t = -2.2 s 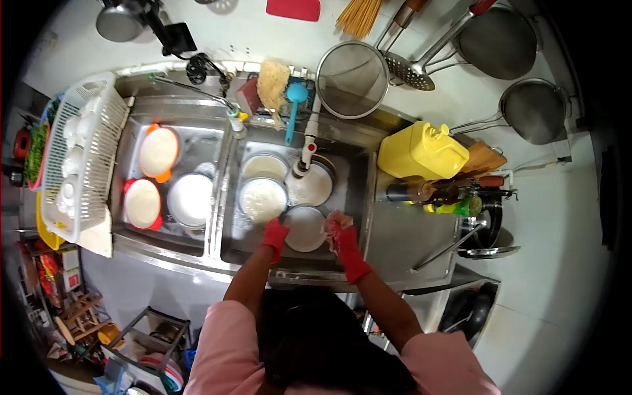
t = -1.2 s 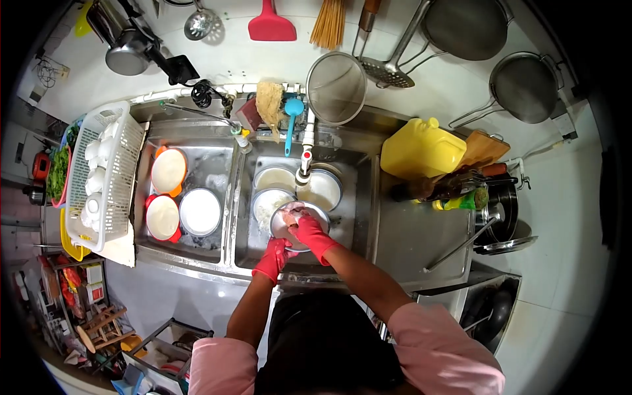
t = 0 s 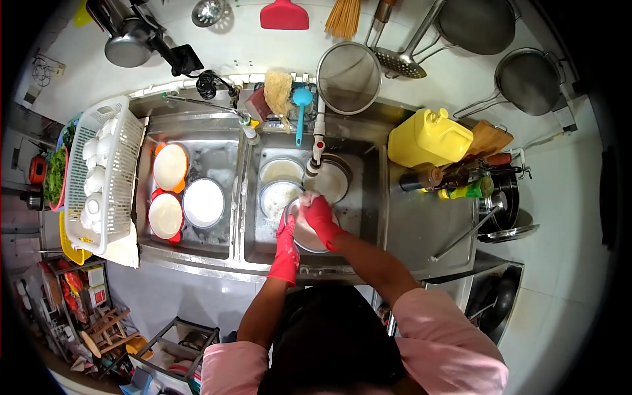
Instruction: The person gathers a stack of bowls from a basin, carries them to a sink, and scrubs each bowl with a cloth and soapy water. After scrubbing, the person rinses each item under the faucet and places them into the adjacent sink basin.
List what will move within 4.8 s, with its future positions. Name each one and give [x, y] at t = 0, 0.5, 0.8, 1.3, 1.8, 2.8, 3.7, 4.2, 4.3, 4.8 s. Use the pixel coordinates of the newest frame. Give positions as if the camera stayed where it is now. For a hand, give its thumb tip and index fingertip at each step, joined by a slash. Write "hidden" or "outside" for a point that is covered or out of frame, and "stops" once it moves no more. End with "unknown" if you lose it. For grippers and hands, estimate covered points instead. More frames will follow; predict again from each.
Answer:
pink dishcloth: [309, 201] [299, 207] [312, 206] [319, 208] [323, 213] [303, 220] [295, 214] [298, 209] [296, 209] [288, 206]
white bowl with blue rim: [312, 224] [310, 222] [301, 223] [306, 237] [291, 214] [284, 204] [277, 217] [269, 222] [269, 223] [248, 217]
left hand: [289, 215]/[287, 208] [287, 212]/[289, 204] [280, 213]/[282, 206] [285, 231]/[289, 206] [272, 211]/[266, 205] [283, 207]/[281, 199] [271, 220]/[268, 215] [254, 219]/[255, 213] [253, 219]/[254, 213] [224, 219]/[228, 211]
right hand: [301, 204]/[304, 202] [294, 210]/[296, 207] [302, 218]/[303, 218] [305, 209]/[306, 211] [317, 200]/[318, 212] [294, 224]/[293, 214] [285, 214]/[291, 201] [294, 208]/[294, 200] [291, 204]/[290, 203] [283, 212]/[281, 211]

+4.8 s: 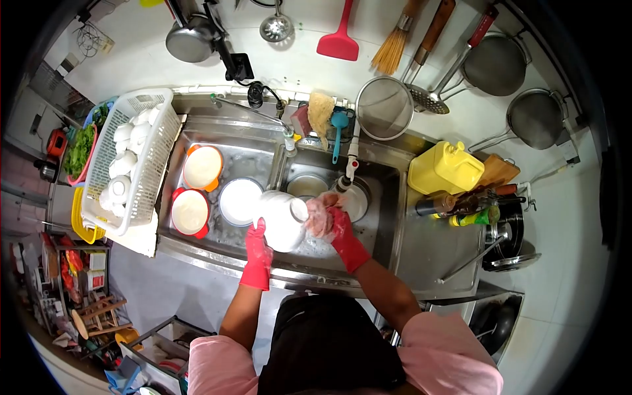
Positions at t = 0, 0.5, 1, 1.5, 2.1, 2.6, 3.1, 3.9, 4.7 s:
pink dishcloth: [321, 214] [347, 238] [360, 246] [365, 251] [318, 207] [319, 240] [321, 242] [317, 215] [338, 234]
white bowl with blue rim: [281, 220] [239, 197] [235, 202] stops
white bowl with blue rim: [307, 209] [307, 209] [308, 213] [311, 204] [322, 217] [317, 229] [317, 232] [320, 249] [315, 219]
left hand: [260, 219]/[263, 213] [233, 195]/[232, 192] [297, 213]/[288, 199] [305, 219]/[304, 213] [309, 235]/[302, 220] [302, 229]/[300, 219] [294, 224]/[298, 218] [305, 236]/[311, 222] [300, 227]/[291, 225]
right hand: [317, 219]/[314, 218] [347, 231]/[349, 232] [360, 240]/[360, 236] [363, 241]/[364, 239] [313, 212]/[317, 202] [312, 246]/[315, 241] [313, 248]/[317, 235] [320, 227]/[316, 210] [332, 226]/[342, 211]

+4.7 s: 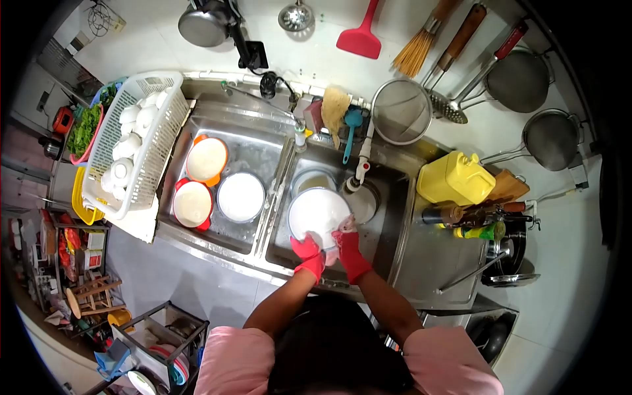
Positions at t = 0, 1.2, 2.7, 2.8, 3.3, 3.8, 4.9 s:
pink dishcloth: [342, 235] [333, 225] [325, 221] [328, 214] [345, 228] [361, 241] [341, 217]
white bowl with blue rim: [319, 218] [315, 218] [299, 227] [293, 224] [238, 196] [244, 192] [244, 192]
white bowl with blue rim: [315, 185] [315, 185] [315, 185] [315, 185] [315, 185] [315, 185] [317, 207]
left hand: [304, 225]/[294, 222] [306, 212]/[306, 205] [286, 224]/[285, 214] [284, 223]/[281, 212] [233, 197]/[231, 192] [294, 206]/[296, 200] [306, 227]/[294, 209]
right hand: [336, 227]/[347, 212] [332, 235]/[332, 219] [315, 221]/[319, 218] [316, 219]/[321, 213] [342, 221]/[338, 221] [360, 228]/[357, 230] [336, 210]/[334, 202]

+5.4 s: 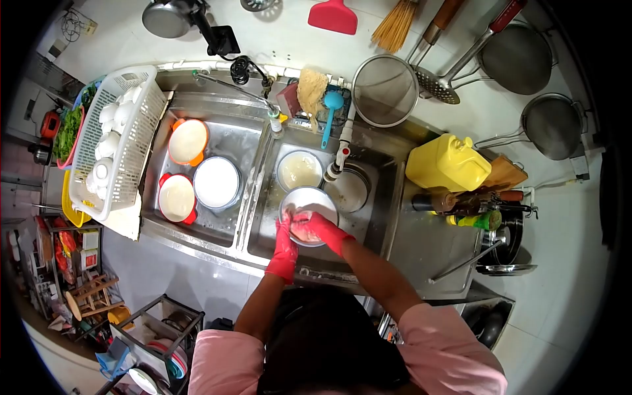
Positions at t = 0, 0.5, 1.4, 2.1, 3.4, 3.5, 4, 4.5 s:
pink dishcloth: [301, 226] [303, 230] [307, 215] [330, 215] [305, 193] [311, 185] [304, 197] [309, 206]
white bowl with blue rim: [308, 216] [306, 220] [315, 245] [302, 213] [312, 225] [305, 226] [292, 223] [281, 221]
left hand: [289, 215]/[292, 208] [291, 207]/[292, 199] [300, 232]/[307, 216] [283, 218]/[277, 210] [307, 232]/[309, 220] [292, 227]/[294, 216] [287, 218]/[285, 212] [270, 216]/[270, 211]
right hand: [296, 221]/[292, 218] [302, 232]/[302, 230] [309, 227]/[299, 216] [316, 217]/[327, 205] [301, 202]/[296, 198] [312, 191]/[304, 193] [296, 204]/[298, 194] [303, 209]/[302, 207]

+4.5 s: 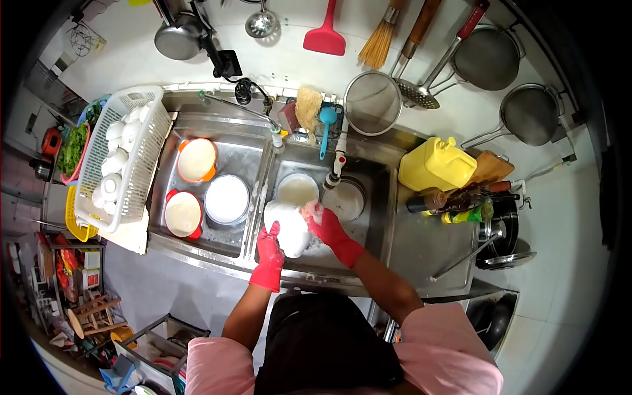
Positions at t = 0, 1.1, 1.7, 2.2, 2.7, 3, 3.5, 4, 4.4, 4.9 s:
pink dishcloth: [312, 212] [342, 231] [362, 240] [336, 218] [305, 236] [309, 213] [307, 232] [319, 210] [328, 217] [333, 238]
white bowl with blue rim: [286, 228] [223, 196] [228, 192] stops
white bowl with blue rim: [297, 192] [297, 192] [298, 189] [299, 197] [309, 221] [321, 227] [318, 224] [321, 243] [324, 241] [317, 218]
left hand: [277, 222]/[276, 218] [253, 201]/[251, 188] [297, 204]/[299, 204] [290, 214]/[278, 196] [290, 218]/[287, 213] [305, 219]/[301, 210] [299, 218]/[301, 208] [306, 228]/[310, 219] [312, 235]/[321, 216] [297, 228]/[290, 213]
right hand: [307, 215]/[305, 214] [346, 218]/[340, 225] [373, 224]/[356, 235] [335, 212]/[331, 210] [306, 237]/[308, 233] [306, 215]/[305, 216] [305, 223]/[304, 226] [325, 215]/[313, 209] [325, 227]/[323, 218] [329, 238]/[329, 236]

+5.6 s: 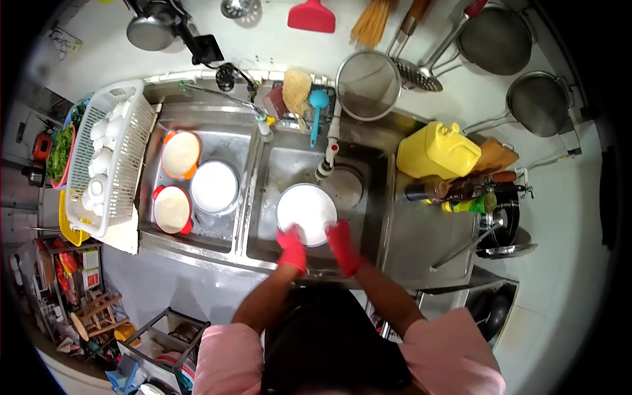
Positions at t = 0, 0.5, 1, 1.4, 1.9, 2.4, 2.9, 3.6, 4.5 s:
pink dishcloth: hidden hidden [344, 233] [340, 231] [310, 196] [300, 221] [311, 206] [324, 221] [374, 235]
white bowl with blue rim: [306, 214] [318, 209] [295, 223] [287, 206] [319, 226] [296, 215] [291, 223] [216, 178] [214, 191]
left hand: [293, 218]/[287, 215] [322, 239]/[315, 221] [304, 230]/[303, 227] [299, 226]/[298, 222] [315, 229]/[317, 220] [288, 215]/[288, 208] [277, 218]/[279, 216] [225, 194]/[220, 186] [330, 190]/[324, 189]
right hand: [327, 221]/[329, 225] [332, 218]/[334, 216] [339, 229]/[340, 225] [339, 227]/[339, 218] [314, 201]/[304, 194] [303, 224]/[297, 217] [312, 213]/[311, 209] [331, 217]/[324, 210] [378, 233]/[374, 227]

